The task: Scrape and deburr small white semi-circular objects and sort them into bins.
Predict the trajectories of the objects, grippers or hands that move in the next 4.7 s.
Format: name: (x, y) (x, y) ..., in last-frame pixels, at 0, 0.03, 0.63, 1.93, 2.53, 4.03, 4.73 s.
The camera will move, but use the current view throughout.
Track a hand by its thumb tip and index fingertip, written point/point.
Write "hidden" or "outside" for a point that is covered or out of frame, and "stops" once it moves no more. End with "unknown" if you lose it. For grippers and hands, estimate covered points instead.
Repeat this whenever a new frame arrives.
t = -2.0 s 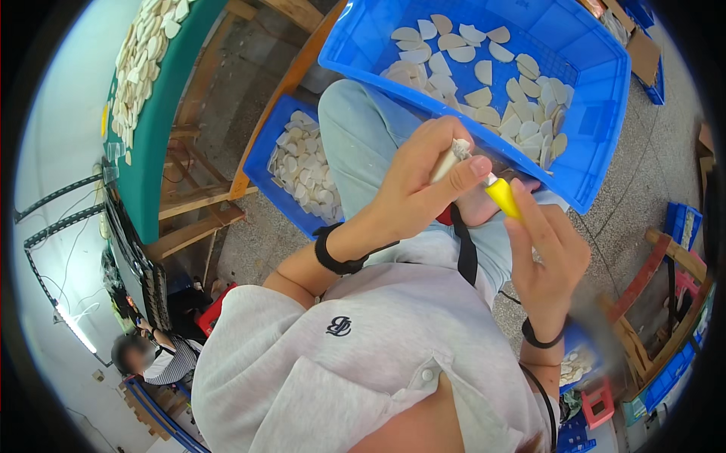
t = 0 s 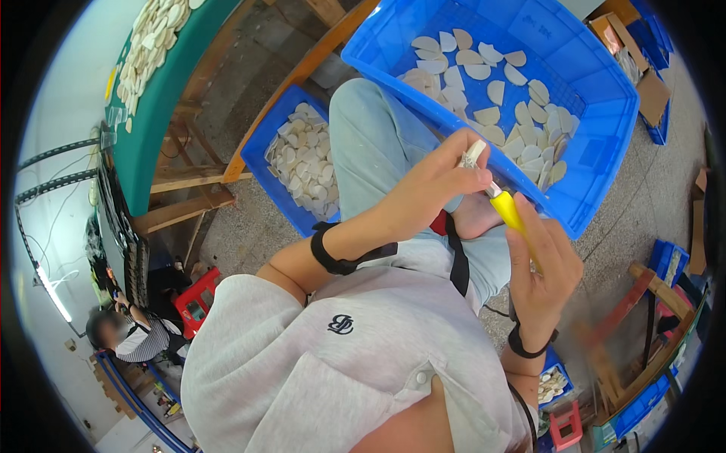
yellow utility knife: (507, 210) (507, 210) (517, 202) (551, 203) (548, 185) (602, 238) (614, 216)
white semi-circular piece: (471, 156) (471, 157) (461, 160) (445, 169) (290, 72) hidden hidden
left hand: (485, 179)/(487, 168) (486, 178)/(487, 168) (485, 175)/(488, 165) (449, 124)/(452, 171) (275, 62)/(290, 46) (494, 119)/(496, 105) (567, 236)/(593, 184)
right hand: (506, 231)/(524, 197) (506, 231)/(524, 197) (519, 222)/(534, 189) (550, 220)/(565, 193) (552, 202)/(561, 180) (598, 250)/(605, 240) (597, 214)/(586, 224)

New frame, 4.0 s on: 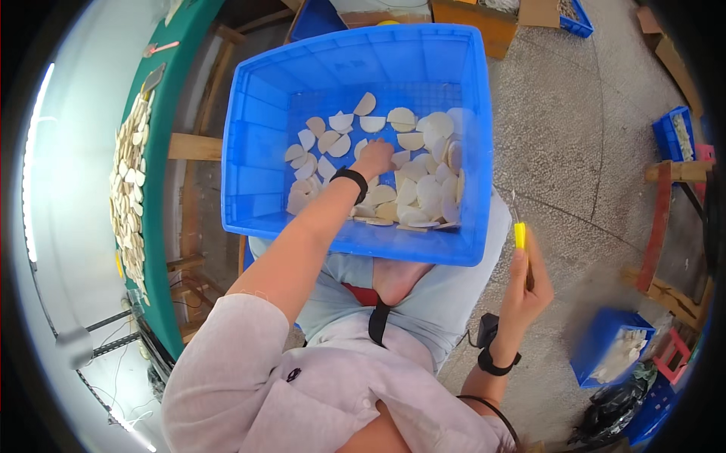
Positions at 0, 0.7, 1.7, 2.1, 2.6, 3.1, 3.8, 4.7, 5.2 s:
yellow utility knife: (520, 234) (443, 247) (331, 314) (331, 317) (333, 314) (330, 318) (332, 309) (331, 318) (357, 287)
white semi-circular piece: hidden (379, 270) (277, 292) (280, 296) (282, 299) (282, 302) (279, 286) (281, 302) (285, 299)
left hand: (392, 169)/(388, 153) (351, 319)/(365, 250) (295, 313)/(279, 275) (293, 311)/(282, 280) (301, 311)/(281, 285) (296, 312)/(284, 291) (280, 300)/(290, 288) (294, 306)/(280, 293) (296, 304)/(279, 284)
right hand: (520, 253)/(529, 232) (418, 260)/(418, 275) (337, 326)/(326, 300) (337, 328)/(327, 305) (336, 325)/(330, 302) (335, 329)/(326, 306) (336, 319)/(330, 296) (335, 329)/(327, 306) (359, 299)/(357, 277)

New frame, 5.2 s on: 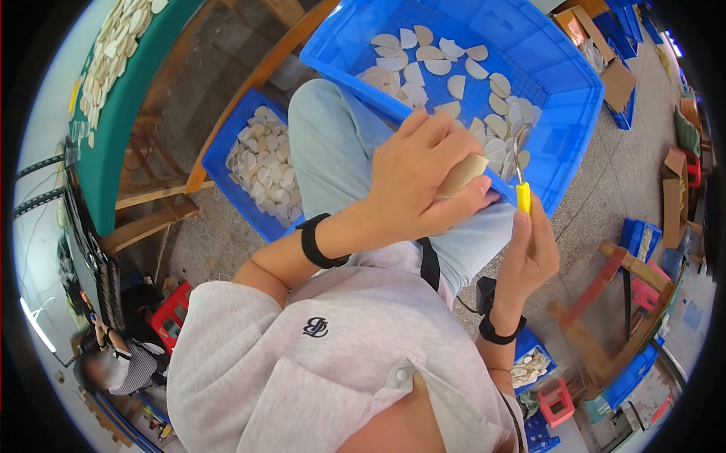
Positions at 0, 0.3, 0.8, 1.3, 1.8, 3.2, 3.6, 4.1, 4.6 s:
yellow utility knife: (523, 198) (518, 206) (502, 215) (494, 214) (494, 217) (517, 205) (513, 209) (499, 212) (485, 216)
white semi-circular piece: (462, 176) (447, 166) (464, 161) (452, 171) (453, 170) (421, 163) (436, 162) (444, 174) (438, 180)
left hand: (478, 188)/(470, 155) (442, 109)/(462, 177) (488, 159)/(471, 177) (487, 188)/(460, 171) (488, 191)/(461, 172) (428, 115)/(427, 168) (449, 138)/(450, 172) (481, 197)/(457, 174) (475, 197)/(449, 182)
right hand: (519, 210)/(529, 190) (514, 219)/(525, 196) (496, 228)/(516, 200) (487, 230)/(505, 202) (486, 231)/(508, 202) (514, 218)/(525, 197) (506, 224)/(523, 198) unknown

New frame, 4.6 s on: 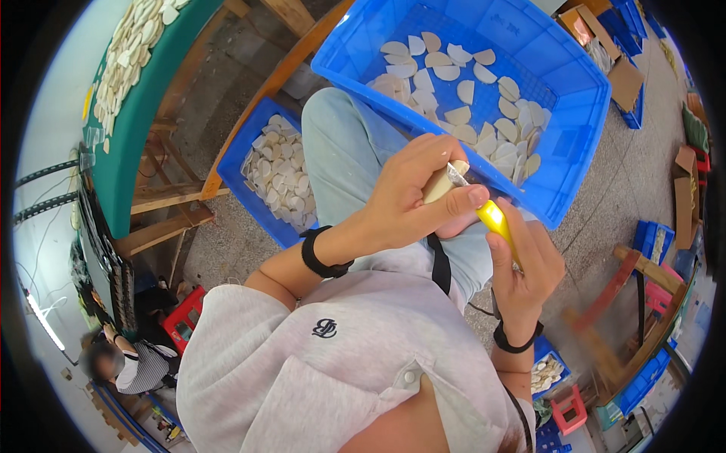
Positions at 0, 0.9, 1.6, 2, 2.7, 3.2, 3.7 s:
yellow utility knife: (492, 217) (487, 217) (528, 203) (525, 195) (497, 194) (496, 184) (490, 181)
white semi-circular piece: (445, 182) (434, 191) (430, 174) (433, 161) (417, 162) (413, 146) (415, 148)
left hand: (481, 198)/(456, 184) (476, 200)/(448, 186) (422, 141)/(440, 185) (440, 116)/(440, 167) (434, 136)/(423, 160) (423, 114)/(412, 137) (423, 113)/(415, 140)
right hand: (486, 234)/(505, 201) (480, 234)/(500, 202) (524, 215)/(537, 194) (519, 209)/(531, 187) (491, 207)/(508, 185) (492, 203)/(507, 179) (484, 202)/(499, 178)

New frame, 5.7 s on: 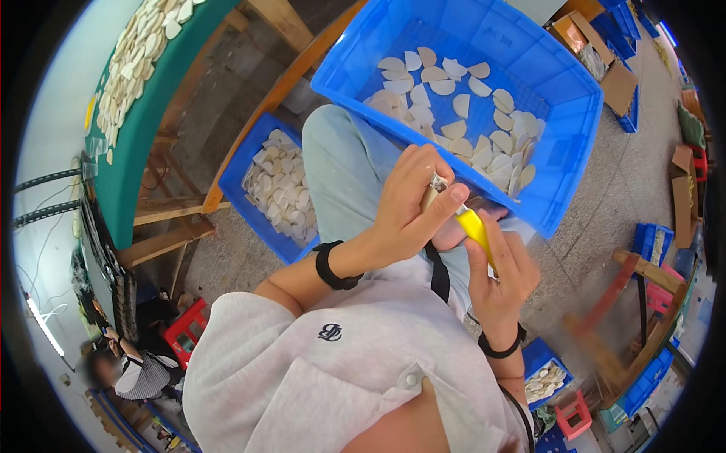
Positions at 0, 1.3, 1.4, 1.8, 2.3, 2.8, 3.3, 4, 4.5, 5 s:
yellow utility knife: (472, 225) (508, 214) (488, 215) (461, 217) (462, 216) (476, 213) (462, 218) (509, 214) (523, 217) (522, 218)
white semi-circular piece: (432, 195) (411, 190) (420, 175) (418, 192) (418, 192) (417, 185) (419, 194) (420, 182) (409, 184) (417, 191)
left hand: (454, 190)/(441, 192) (423, 151)/(426, 183) (436, 176)/(433, 182) (445, 195)/(435, 182) (451, 196)/(432, 186) (444, 186)/(429, 188) (452, 195)/(437, 189) (447, 192)/(438, 198) (402, 131)/(415, 184) (420, 149)/(428, 184)
right hand: (467, 242)/(485, 212) (504, 227)/(517, 203) (485, 229)/(501, 200) (456, 234)/(474, 202) (457, 232)/(474, 202) (470, 230)/(487, 199) (458, 235)/(473, 205) (503, 227)/(518, 201) (515, 232)/(526, 210) (514, 233)/(522, 213)

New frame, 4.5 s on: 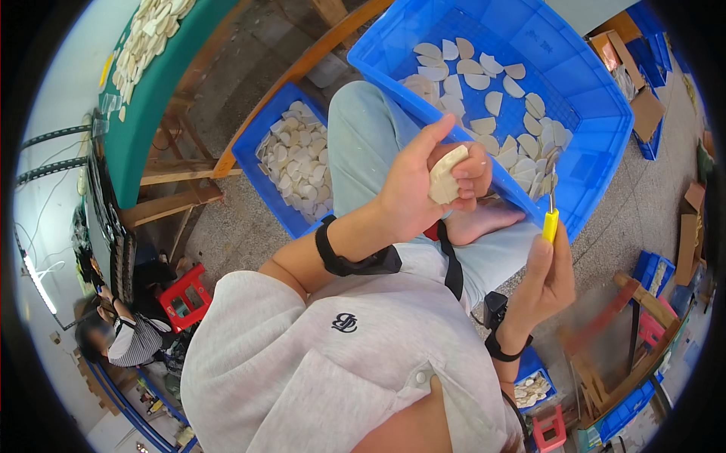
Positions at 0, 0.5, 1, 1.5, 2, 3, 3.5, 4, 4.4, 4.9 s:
yellow utility knife: (550, 225) (548, 226) (548, 211) (529, 181) (548, 202) (578, 231) (578, 238) (595, 219) (580, 228) (557, 221)
white semi-circular piece: (447, 174) (455, 182) (409, 140) hidden hidden hidden hidden hidden hidden hidden
white semi-circular piece: hidden hidden hidden hidden hidden hidden (531, 169) (557, 220) (526, 215) (498, 171)
left hand: (446, 118)/(453, 175) (464, 140)/(467, 177) (399, 114)/(444, 113) outside (462, 68)/(474, 53) (481, 154)/(483, 152) (527, 154)/(536, 151) (545, 247)/(588, 190) (517, 248)/(560, 180) (500, 181)/(514, 178)
right hand: (541, 239)/(553, 219) (539, 240)/(548, 222) (541, 228)/(547, 214) (527, 196)/(535, 177) (543, 214)/(551, 202) (574, 239)/(581, 229) (569, 233)/(583, 226) (570, 216)/(553, 220) (547, 221)/(539, 219) (552, 237)/(546, 217)

